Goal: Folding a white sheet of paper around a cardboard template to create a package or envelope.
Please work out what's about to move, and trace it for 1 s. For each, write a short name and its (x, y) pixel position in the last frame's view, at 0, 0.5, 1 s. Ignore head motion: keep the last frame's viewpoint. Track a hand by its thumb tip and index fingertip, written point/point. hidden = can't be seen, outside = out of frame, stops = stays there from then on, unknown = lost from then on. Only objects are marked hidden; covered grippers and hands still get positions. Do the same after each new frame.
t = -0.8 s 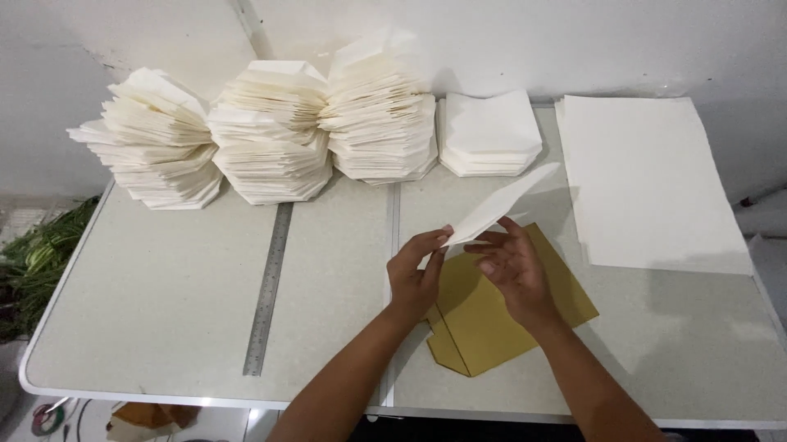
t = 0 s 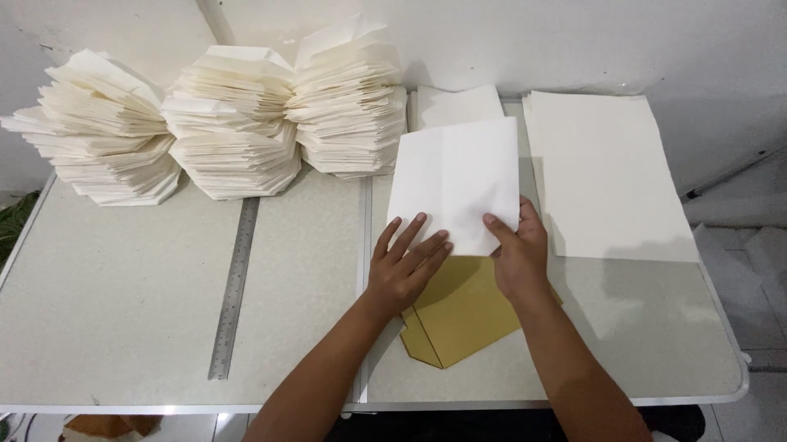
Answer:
folded white paper envelope: (455, 187) (490, 93) (453, 122)
left hand: (446, 249)/(453, 244) (429, 233)/(437, 213) (430, 230)/(436, 207)
right hand: (491, 214)/(499, 195) (521, 121)/(538, 103) (495, 127)/(516, 107)

